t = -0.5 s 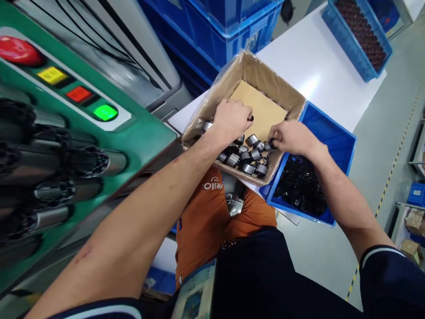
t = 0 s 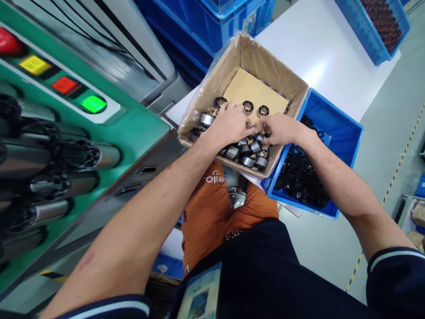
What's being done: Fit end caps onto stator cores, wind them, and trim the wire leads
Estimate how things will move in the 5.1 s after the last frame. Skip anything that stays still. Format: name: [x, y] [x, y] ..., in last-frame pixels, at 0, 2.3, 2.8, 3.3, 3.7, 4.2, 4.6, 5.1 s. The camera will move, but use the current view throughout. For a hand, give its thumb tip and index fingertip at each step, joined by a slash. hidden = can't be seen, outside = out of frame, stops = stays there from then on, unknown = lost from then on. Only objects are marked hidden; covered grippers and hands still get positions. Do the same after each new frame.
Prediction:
bunch of black-capped stator cores: hidden hidden hidden hidden hidden hidden [261, 125] [268, 131]

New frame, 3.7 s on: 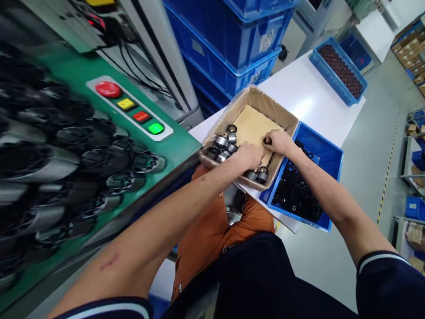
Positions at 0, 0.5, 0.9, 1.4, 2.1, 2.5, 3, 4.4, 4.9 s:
left hand: [259, 163]/[259, 161] [254, 156]/[252, 151] [253, 166]/[248, 159] [258, 166]/[260, 157] [254, 164]/[256, 158] [255, 151]/[258, 147] [257, 160]/[260, 150] unknown
right hand: [263, 149]/[266, 142] [261, 184]/[256, 174] [265, 172]/[259, 167] [268, 163]/[264, 153] [271, 149]/[268, 141] [266, 150]/[266, 145] [265, 146]/[267, 142] unknown

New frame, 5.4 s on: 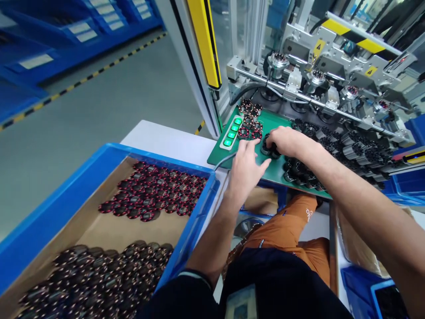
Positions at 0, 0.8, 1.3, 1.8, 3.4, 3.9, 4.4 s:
left hand: [265, 161]/[260, 141] [274, 155]/[268, 132] [260, 136]/[259, 130] [274, 156]/[262, 136] [350, 235]/[384, 227] [379, 221]/[373, 215] unknown
right hand: [279, 146]/[268, 148] [339, 247]/[323, 243] [342, 256]/[328, 249] [337, 256]/[323, 248] [379, 251]/[377, 245] [359, 224]/[361, 223] [355, 227]/[357, 226]

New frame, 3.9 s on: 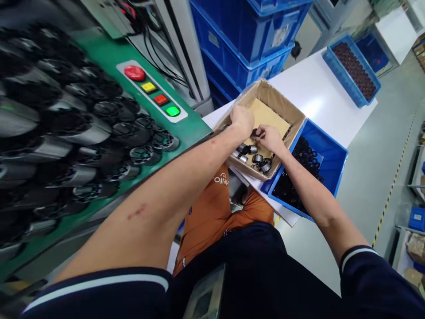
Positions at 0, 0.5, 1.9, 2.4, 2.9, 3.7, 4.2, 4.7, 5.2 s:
bunch of black-capped stator cores: hidden hidden [244, 125] [240, 127] [152, 154] outside outside outside hidden
right hand: [250, 138]/[253, 134] [249, 146]/[251, 142] [248, 128]/[243, 128] [228, 123]/[241, 131] unknown

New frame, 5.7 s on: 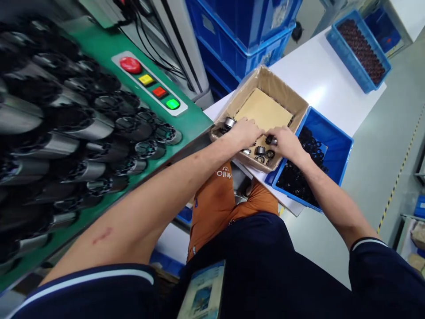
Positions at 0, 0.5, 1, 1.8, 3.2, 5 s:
left hand: [254, 142]/[260, 139] [256, 140]/[258, 137] [262, 152]/[260, 146] [243, 179]/[243, 179] unknown
right hand: [271, 145]/[266, 138] [270, 153]/[269, 147] [266, 152]/[270, 146] [270, 141]/[260, 136] unknown

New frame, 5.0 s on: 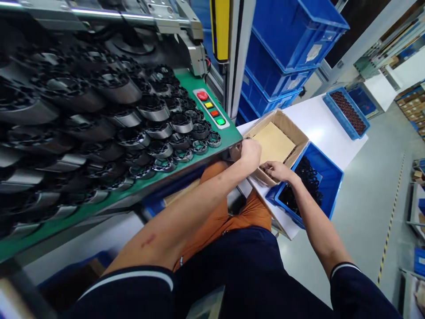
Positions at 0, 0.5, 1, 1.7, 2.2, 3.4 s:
black-capped stator core: [267, 168] [271, 162] outside outside hidden hidden
black-capped stator core: hidden hidden hidden hidden [249, 141] [273, 145]
right hand: [258, 172]/[259, 168] [262, 165]/[266, 159] [112, 248]/[98, 266] [101, 240]/[90, 247] [245, 144]/[248, 141] [255, 169]/[259, 162]

